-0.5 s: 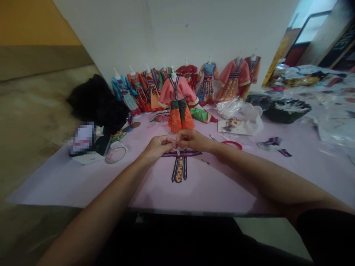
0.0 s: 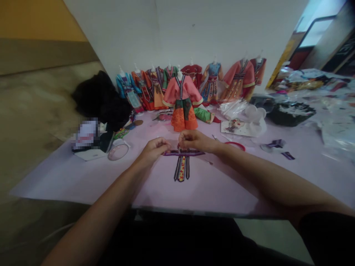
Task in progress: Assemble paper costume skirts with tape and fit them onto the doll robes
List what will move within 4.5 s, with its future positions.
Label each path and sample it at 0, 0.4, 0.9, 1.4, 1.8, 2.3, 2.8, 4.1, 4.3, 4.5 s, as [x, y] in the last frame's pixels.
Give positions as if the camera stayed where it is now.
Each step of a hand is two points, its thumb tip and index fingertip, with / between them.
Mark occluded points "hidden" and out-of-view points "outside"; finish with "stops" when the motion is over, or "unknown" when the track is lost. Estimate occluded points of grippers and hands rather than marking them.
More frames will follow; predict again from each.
red patterned paper strip: hidden hidden [180, 144] [179, 146] [180, 145] [179, 146] [184, 138] hidden hidden hidden
red patterned paper strip: hidden hidden hidden hidden hidden hidden [172, 153] [175, 148] stops
left hand: [172, 147]/[169, 147] [172, 142]/[170, 143] [176, 142]/[177, 144] [179, 148]/[179, 147] [179, 151]/[178, 149] [178, 151]/[177, 150] [177, 150]/[174, 149] [174, 148]/[178, 148] [176, 150]/[177, 145] [174, 145]/[176, 144]
right hand: [180, 147]/[182, 145] [179, 145]/[182, 145] [179, 142]/[182, 142] [180, 141]/[183, 141] [182, 139]/[185, 137] [180, 142]/[182, 139] [186, 133]/[187, 132] [177, 145]/[178, 142] stops

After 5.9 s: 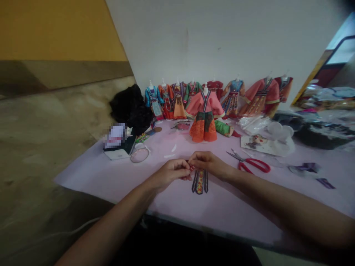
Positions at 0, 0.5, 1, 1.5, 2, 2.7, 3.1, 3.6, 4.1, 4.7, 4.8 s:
red patterned paper strip: [191, 168] [179, 180] [179, 179] stops
red patterned paper strip: hidden hidden hidden [165, 167] [157, 160] [159, 157] [146, 149] [142, 148] [141, 147] [134, 153] [134, 153]
left hand: [194, 172]/[190, 173] [181, 180]/[179, 179] [178, 178]/[177, 178] [165, 171]/[163, 171] [158, 164]/[155, 165] [158, 160]/[156, 162] [148, 152]/[145, 153] [146, 150]/[140, 153] [144, 149]/[139, 152] [139, 147]/[136, 150] [138, 147]/[135, 149]
right hand: [189, 162]/[191, 165] [190, 169]/[185, 170] [192, 173]/[183, 174] [191, 171]/[182, 173] [186, 168]/[186, 170] [184, 167]/[186, 172] [184, 168]/[186, 172] [185, 168]/[186, 173] [185, 168]/[187, 173] [186, 166]/[188, 170] [187, 165]/[188, 169]

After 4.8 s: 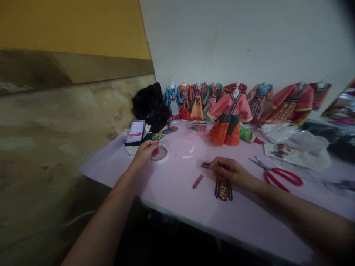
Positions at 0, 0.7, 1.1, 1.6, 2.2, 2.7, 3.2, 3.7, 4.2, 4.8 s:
red patterned paper strip: [156, 149] [161, 148] [160, 148] [154, 149] [156, 148] [163, 149] [165, 145] [186, 154] [195, 159] [194, 158]
white tape strip: hidden hidden hidden hidden hidden [169, 147] [175, 145] [188, 154] [193, 158] [194, 158]
left hand: [161, 144]/[157, 146] [165, 147]/[161, 147] [164, 146]/[161, 146] [159, 142]/[155, 144] [159, 142]/[157, 143] [167, 145]/[163, 147] [166, 144]/[162, 144] [188, 150]/[188, 156] [195, 157]/[192, 158] [196, 158]/[192, 159]
right hand: [213, 167]/[211, 171] [217, 161]/[217, 167] [212, 158]/[212, 161] [179, 149]/[176, 149] [165, 147]/[165, 147] [167, 142]/[170, 142] [177, 141]/[177, 142] [193, 152]/[191, 150] [199, 156]/[196, 155] [229, 145]/[223, 139]

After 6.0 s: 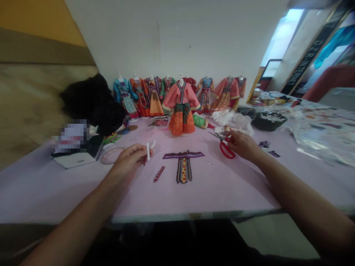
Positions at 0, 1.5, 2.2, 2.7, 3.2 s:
red patterned paper strip: [145, 155] [155, 166] [157, 164] [158, 165] [159, 166]
red-handled scissors: [225, 144] [203, 148] [187, 162] [190, 163] [193, 169]
white tape strip: [148, 151] [161, 158] [161, 161] [162, 160] [163, 163]
left hand: [151, 151]/[147, 153] [164, 158]/[160, 163] [163, 156]/[160, 160] [164, 157]/[160, 161] [168, 160]/[163, 164]
right hand: [228, 143]/[225, 138] [208, 147]/[198, 144] [193, 161]/[180, 156] [189, 174]/[179, 158] [187, 179]/[179, 169]

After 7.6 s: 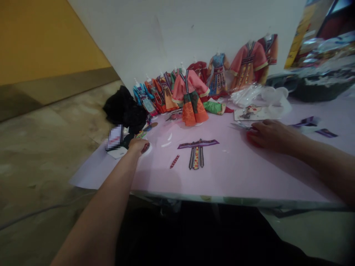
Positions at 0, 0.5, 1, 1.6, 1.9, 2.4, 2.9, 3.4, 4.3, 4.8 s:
red patterned paper strip: hidden [145, 148] [144, 148] [144, 150] [143, 148] [142, 144] [142, 143] [147, 139] stops
white tape strip: hidden hidden hidden [151, 145] [150, 146] [150, 141] [149, 140] [154, 136] stops

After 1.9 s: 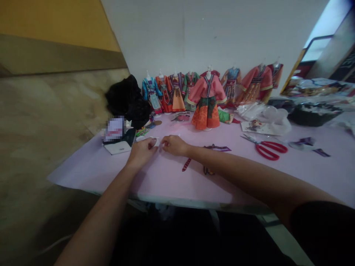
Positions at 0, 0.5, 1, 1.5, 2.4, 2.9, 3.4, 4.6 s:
red patterned paper strip: [151, 145] [152, 141] [154, 139] [160, 136] [160, 135] [161, 137] [153, 146] [149, 145]
red-handled scissors: [263, 146] [263, 146] [263, 146] [263, 146] [264, 144] [264, 146] [258, 147] [257, 150]
white tape strip: hidden [158, 139] [161, 138] [166, 135] [166, 135] [167, 136] [156, 146] [153, 147]
white tape strip: [158, 144] [161, 138] [163, 137] [169, 134] [168, 134] [169, 135] [158, 146] [155, 147]
left hand: [156, 148]/[153, 151] [158, 144]/[157, 144] [162, 141]/[160, 137] [167, 138]/[163, 132] [167, 140]/[163, 132] [170, 140]/[164, 133] [155, 150]/[156, 145] [153, 145]/[152, 144]
right hand: [165, 148]/[161, 147] [164, 140]/[165, 139] [168, 137]/[169, 136] [174, 135]/[173, 132] [266, 146]/[267, 144] [267, 151]/[264, 136] [259, 147]/[254, 143] [244, 138]/[240, 139]

